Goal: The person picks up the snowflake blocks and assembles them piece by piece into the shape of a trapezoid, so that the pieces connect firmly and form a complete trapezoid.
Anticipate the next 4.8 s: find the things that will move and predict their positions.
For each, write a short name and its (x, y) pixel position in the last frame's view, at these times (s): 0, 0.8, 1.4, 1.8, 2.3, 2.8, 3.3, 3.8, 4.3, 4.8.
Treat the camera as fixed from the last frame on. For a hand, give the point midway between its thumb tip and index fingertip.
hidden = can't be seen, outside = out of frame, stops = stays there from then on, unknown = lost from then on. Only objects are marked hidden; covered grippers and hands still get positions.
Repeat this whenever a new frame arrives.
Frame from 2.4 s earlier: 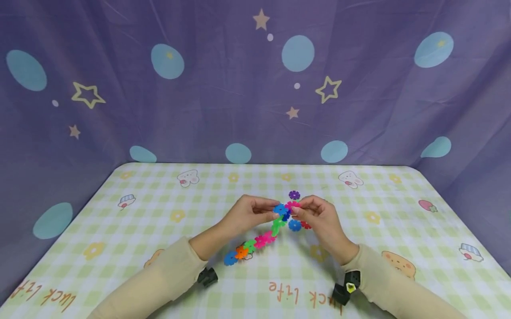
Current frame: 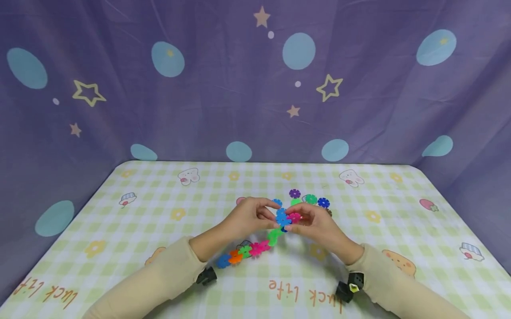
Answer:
pink snowflake block: (295, 217) (301, 222) (303, 221) (302, 222) (302, 217) (303, 211) (301, 212) (301, 213) stops
light blue snowflake block: (277, 202) (277, 202) (276, 204) (274, 205) (265, 205) (273, 209) (276, 215) (279, 215) (282, 215) (283, 215)
left hand: (271, 218) (264, 208) (268, 203) (268, 204) (259, 205) (262, 209) (265, 216) (268, 215) (270, 217) (272, 216)

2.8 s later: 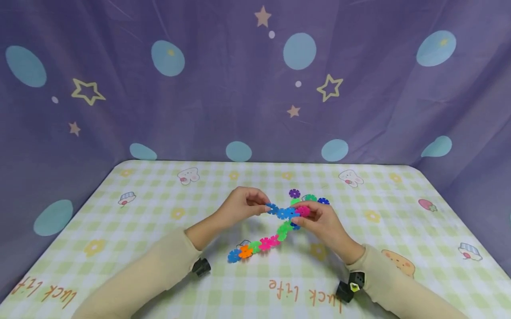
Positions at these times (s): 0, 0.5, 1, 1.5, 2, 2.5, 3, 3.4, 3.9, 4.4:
multicolored snowflake block chain: (270, 242) (269, 244) (269, 244) (267, 245) (267, 244) (267, 245) (270, 249) stops
pink snowflake block: (303, 211) (301, 211) (302, 213) (303, 215) (304, 215) (307, 222) stops
light blue snowflake block: (273, 209) (277, 214) (279, 215) (282, 215) (283, 215) (285, 218) (287, 222) (288, 223) stops
left hand: (262, 209) (265, 215) (269, 215) (271, 217) (272, 216) (274, 217) (270, 209) (271, 211) (274, 213) (274, 215)
right hand: (283, 213) (282, 214) (282, 216) (283, 219) (283, 219) (281, 223) (283, 224) (285, 225) stops

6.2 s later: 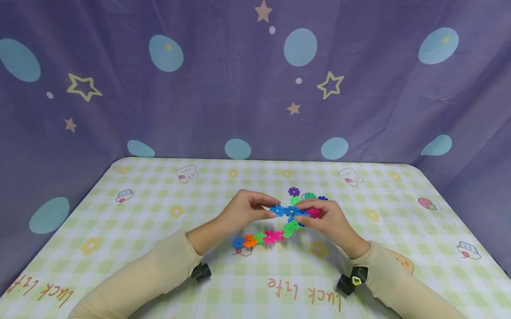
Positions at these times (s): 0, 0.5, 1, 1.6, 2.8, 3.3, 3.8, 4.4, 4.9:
multicolored snowflake block chain: (275, 237) (276, 240) (276, 242) (276, 241) (277, 241) (277, 239) (279, 238) (279, 242) (283, 245)
pink snowflake block: (315, 213) (315, 212) (316, 215) (317, 215) (318, 215) (318, 215) (319, 214) (323, 221) (326, 221)
light blue snowflake block: (292, 212) (293, 212) (292, 218) (293, 220) (294, 220) (293, 219) (294, 217) (299, 223) (303, 224)
light blue snowflake block: (278, 211) (282, 211) (283, 215) (284, 220) (285, 221) (285, 220) (287, 217) (292, 225) (295, 227)
left hand: (270, 209) (273, 210) (275, 215) (277, 220) (281, 222) (280, 221) (280, 219) (274, 214) (281, 218)
right hand: (287, 214) (287, 214) (286, 215) (285, 217) (286, 217) (285, 216) (285, 215) (291, 223) (296, 225)

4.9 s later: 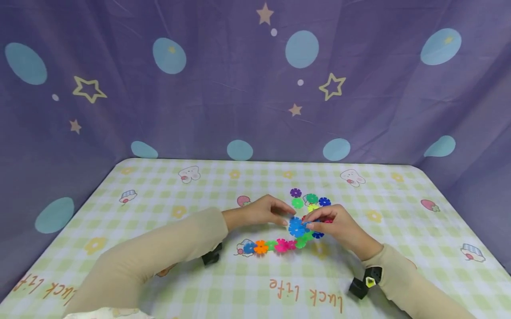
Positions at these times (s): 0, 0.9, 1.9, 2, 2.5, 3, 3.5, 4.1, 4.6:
multicolored snowflake block chain: (285, 245) (284, 249) (289, 243) (286, 240) (280, 237) stops
light blue snowflake block: (305, 225) (305, 231) (305, 217) (304, 215) (298, 213) (298, 213) (299, 214) (302, 217) (305, 221)
light blue snowflake block: (297, 228) (297, 235) (297, 216) (295, 214) (289, 211) (289, 213) (289, 213) (291, 216) (294, 220)
light blue snowflake block: hidden (296, 225) (278, 200) (274, 200) (273, 208) (276, 207) (279, 210) (282, 214) (286, 217)
left hand: (283, 219) (288, 224) (269, 197) (265, 196) (263, 205) (265, 205) (269, 210) (271, 215) (275, 218)
right hand: (297, 225) (298, 230) (298, 214) (297, 212) (292, 210) (291, 211) (291, 212) (287, 218) (286, 223)

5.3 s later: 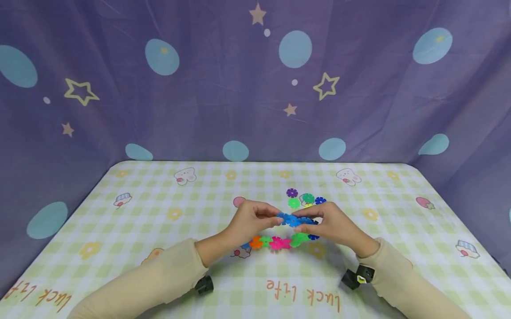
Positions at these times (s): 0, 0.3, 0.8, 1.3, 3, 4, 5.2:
multicolored snowflake block chain: (280, 244) (280, 242) (283, 244) (288, 252) (290, 253) (290, 241) (289, 241)
light blue snowflake block: (303, 221) (304, 223) (308, 225) (310, 229) (312, 231) hidden hidden
light blue snowflake block: (292, 221) (294, 223) (297, 225) (302, 230) (303, 232) (303, 219) (302, 221)
light blue snowflake block: (283, 218) (285, 218) (288, 222) (291, 231) (292, 233) (292, 217) (291, 219)
purple snowflake block: (291, 193) (291, 193) (291, 193) (291, 193) hidden (273, 211) (277, 215)
left hand: (274, 218) (275, 218) (273, 215) (272, 199) unknown
right hand: (284, 222) (284, 223) (287, 226) (292, 231) (294, 235) (293, 221) (291, 223)

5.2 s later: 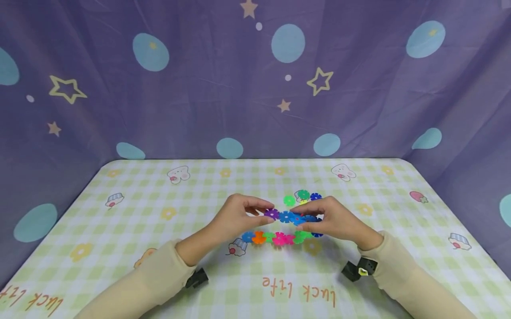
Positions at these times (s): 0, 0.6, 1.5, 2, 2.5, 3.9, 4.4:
multicolored snowflake block chain: (283, 239) (282, 239) (286, 240) (285, 243) (287, 243) (295, 248) (294, 247)
light blue snowflake block: (296, 219) (296, 222) (301, 228) (300, 232) (302, 235) hidden hidden
light blue snowflake block: (286, 217) (286, 220) (290, 223) (290, 227) (293, 230) (304, 231) (302, 231)
purple snowflake block: (271, 214) (272, 217) (278, 220) (279, 225) (282, 229) (294, 233) (292, 233)
left hand: (266, 215) (267, 218) (273, 220) (274, 226) (273, 229) (283, 199) (283, 202)
right hand: (286, 221) (285, 222) (287, 225) (286, 227) (289, 230) (299, 232) (298, 232)

